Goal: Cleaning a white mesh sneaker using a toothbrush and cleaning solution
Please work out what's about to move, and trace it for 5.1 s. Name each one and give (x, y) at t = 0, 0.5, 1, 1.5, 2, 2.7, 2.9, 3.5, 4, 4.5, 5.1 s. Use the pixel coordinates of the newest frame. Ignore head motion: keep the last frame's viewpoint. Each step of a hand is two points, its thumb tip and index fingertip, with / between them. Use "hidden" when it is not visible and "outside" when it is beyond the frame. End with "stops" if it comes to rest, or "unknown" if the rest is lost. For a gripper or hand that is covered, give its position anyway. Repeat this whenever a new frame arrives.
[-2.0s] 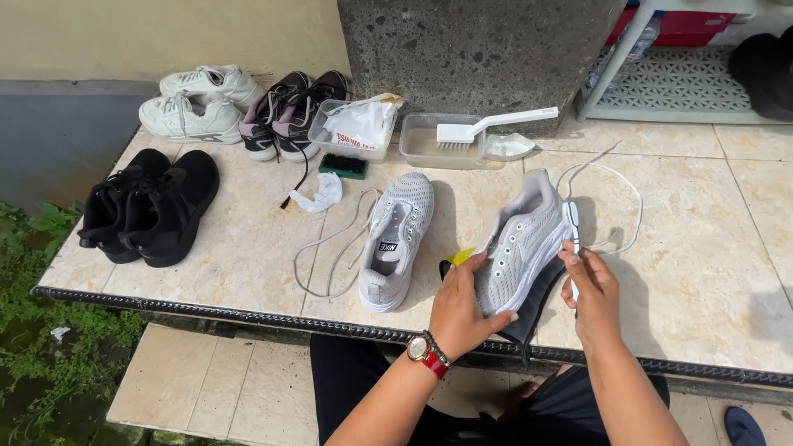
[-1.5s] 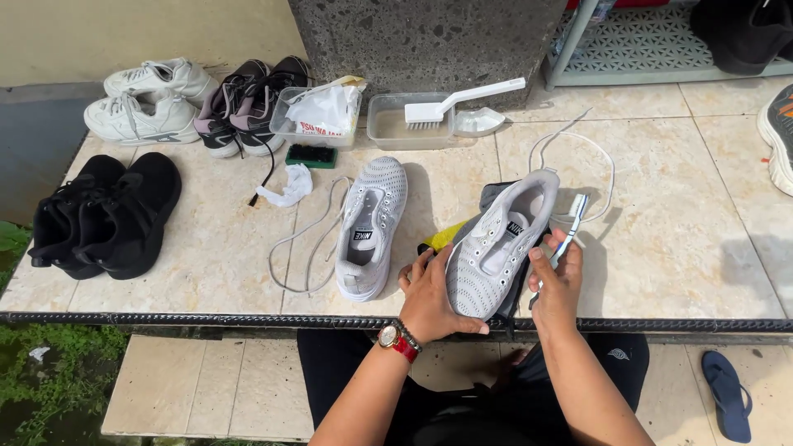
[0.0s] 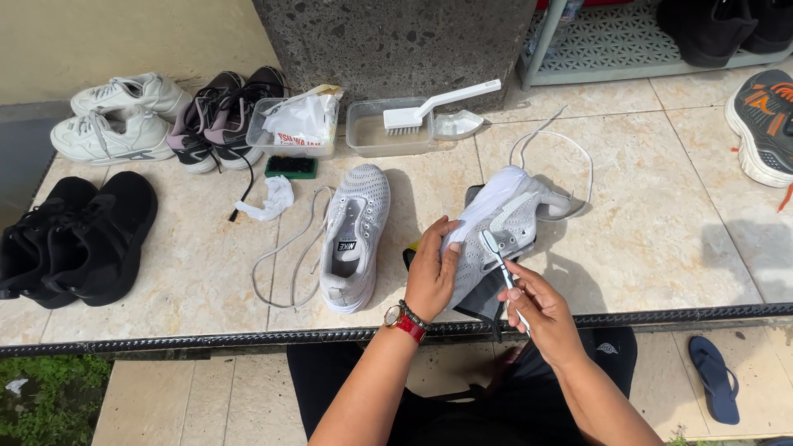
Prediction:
white-grey mesh sneaker: (498, 229) (496, 226) (492, 222) (493, 223) (491, 225) (486, 223) (486, 224) (482, 230) (477, 229) (498, 232) (499, 231)
white and dark blue toothbrush: (506, 275) (500, 262) (488, 254) (494, 253) (489, 260) (536, 239) (486, 275) (477, 288) (483, 278) (507, 274) (575, 240)
left hand: (454, 241)/(458, 222) (444, 237)/(449, 231) (436, 237)/(441, 231) (439, 238)/(444, 232) (435, 241)/(440, 236) (429, 235)/(439, 220) (428, 235)/(443, 221) (420, 233)/(434, 216) (419, 237)/(432, 221) (453, 241)/(455, 223) (450, 249)/(456, 232)
right hand: (513, 292)/(508, 266) (507, 277)/(502, 255) (496, 269)/(491, 246) (500, 268)/(494, 244) (495, 274)/(488, 251) (542, 256)/(541, 224) (500, 293)/(490, 269) (494, 302)/(482, 284) (499, 293)/(486, 273) (520, 289)/(513, 269) (580, 258)/(579, 231)

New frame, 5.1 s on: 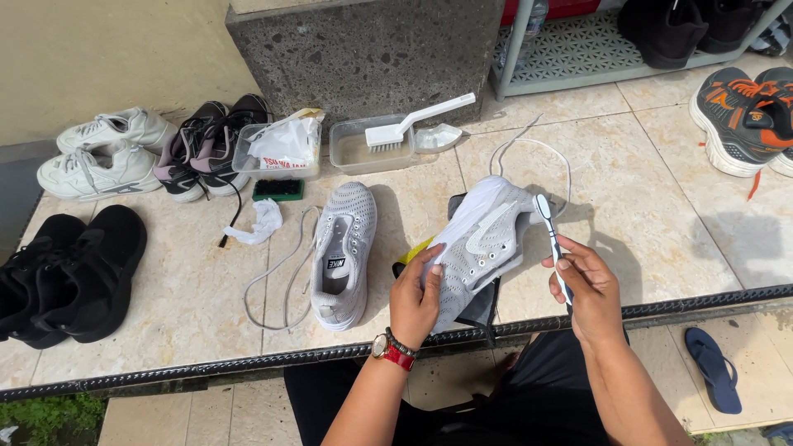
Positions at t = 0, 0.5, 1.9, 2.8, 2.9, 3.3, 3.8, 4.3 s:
white-grey mesh sneaker: (481, 244) (463, 241) (452, 228) (452, 229) (453, 228) (455, 232) stops
white and dark blue toothbrush: (555, 248) (528, 240) (454, 153) (488, 162) (505, 186) (526, 211) (523, 218) (522, 222)
left hand: (435, 265)/(439, 248) (425, 271)/(433, 252) (416, 257)/(418, 240) (414, 256)/(416, 239) (413, 254)/(415, 246) (420, 251)/(417, 243) stops
right hand: (561, 265)/(559, 238) (540, 255)/(531, 236) (463, 157)/(453, 154) (499, 169)/(487, 156) (525, 199)/(510, 182) (549, 224)/(533, 209) (541, 230)/(526, 213) (540, 235)/(528, 218)

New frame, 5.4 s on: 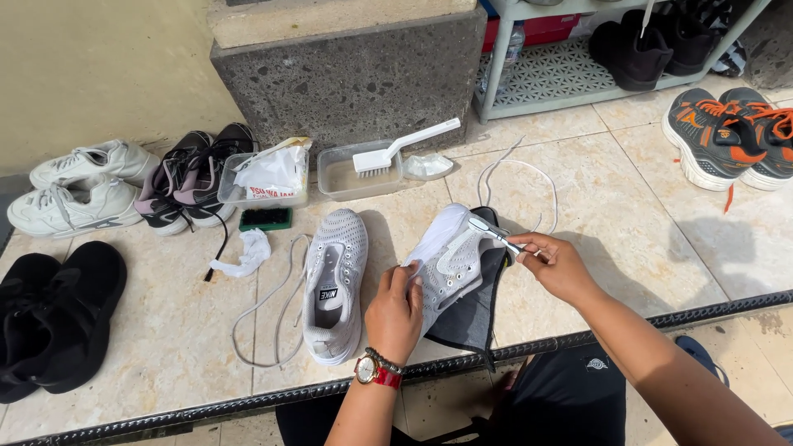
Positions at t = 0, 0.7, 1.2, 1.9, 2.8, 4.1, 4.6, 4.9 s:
white and dark blue toothbrush: (509, 244) (505, 251) (509, 220) (497, 206) (498, 208) (493, 217) (494, 215) (491, 222)
right hand: (523, 258)/(511, 240) (515, 263)/(505, 247) (508, 213)/(511, 216) (492, 194)/(512, 196) (495, 195)/(513, 200) (491, 204)/(508, 214) (494, 205)/(510, 212) (487, 208)/(497, 218)

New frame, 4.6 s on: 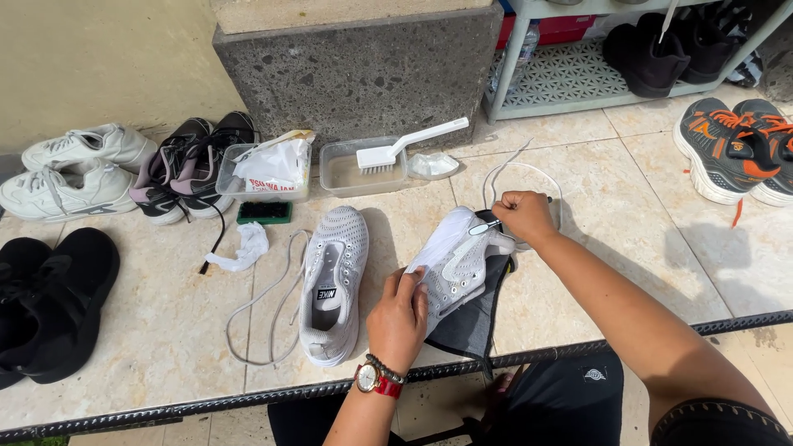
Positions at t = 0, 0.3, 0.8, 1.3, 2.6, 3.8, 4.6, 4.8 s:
white and dark blue toothbrush: (501, 219) (496, 225) (496, 225) (501, 224) (517, 295) (481, 311) (483, 303) (487, 292)
right hand: (501, 208)/(518, 217) (493, 210)/(503, 222) (495, 211)/(504, 222) (499, 213)/(507, 224) (520, 310)/(521, 276) (476, 324)/(484, 289) (476, 314)/(479, 289) (484, 303)/(488, 278)

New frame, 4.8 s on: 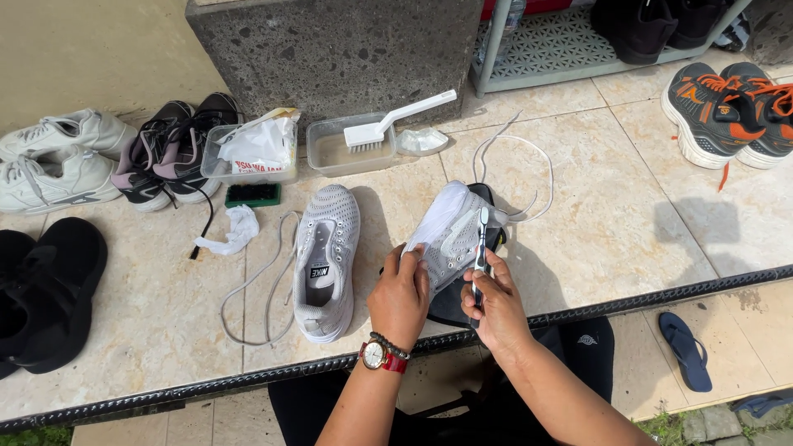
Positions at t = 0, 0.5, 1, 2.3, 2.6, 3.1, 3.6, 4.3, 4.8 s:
white and dark blue toothbrush: (480, 263) (467, 273) (464, 275) (454, 289) (455, 287) (470, 266) (493, 256) (494, 249) (491, 240)
right hand: (477, 273)/(480, 249) (463, 286)/(468, 262) (460, 289)/(465, 265) (450, 306)/(450, 282) (451, 303)/(452, 280) (468, 282)/(473, 260) (494, 268)/(496, 244) (491, 255)/(499, 230) (492, 246)/(497, 220)

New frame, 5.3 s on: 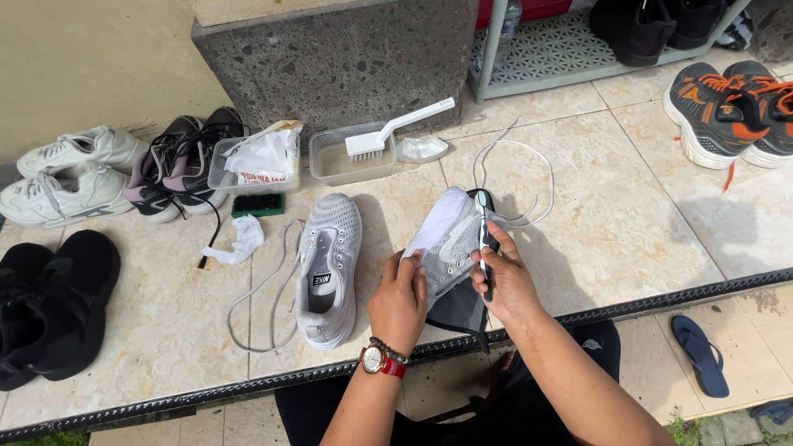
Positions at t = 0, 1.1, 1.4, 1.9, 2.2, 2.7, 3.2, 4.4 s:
white and dark blue toothbrush: (484, 243) (495, 264) (487, 270) (467, 286) (454, 290) (460, 278) (467, 267) (439, 155)
right hand: (483, 250)/(489, 223) (504, 269)/(494, 245) (497, 276)/(484, 251) (470, 291)/(465, 265) (454, 296)/(453, 275) (463, 284)/(458, 268) (469, 274)/(466, 260) (448, 153)/(441, 152)

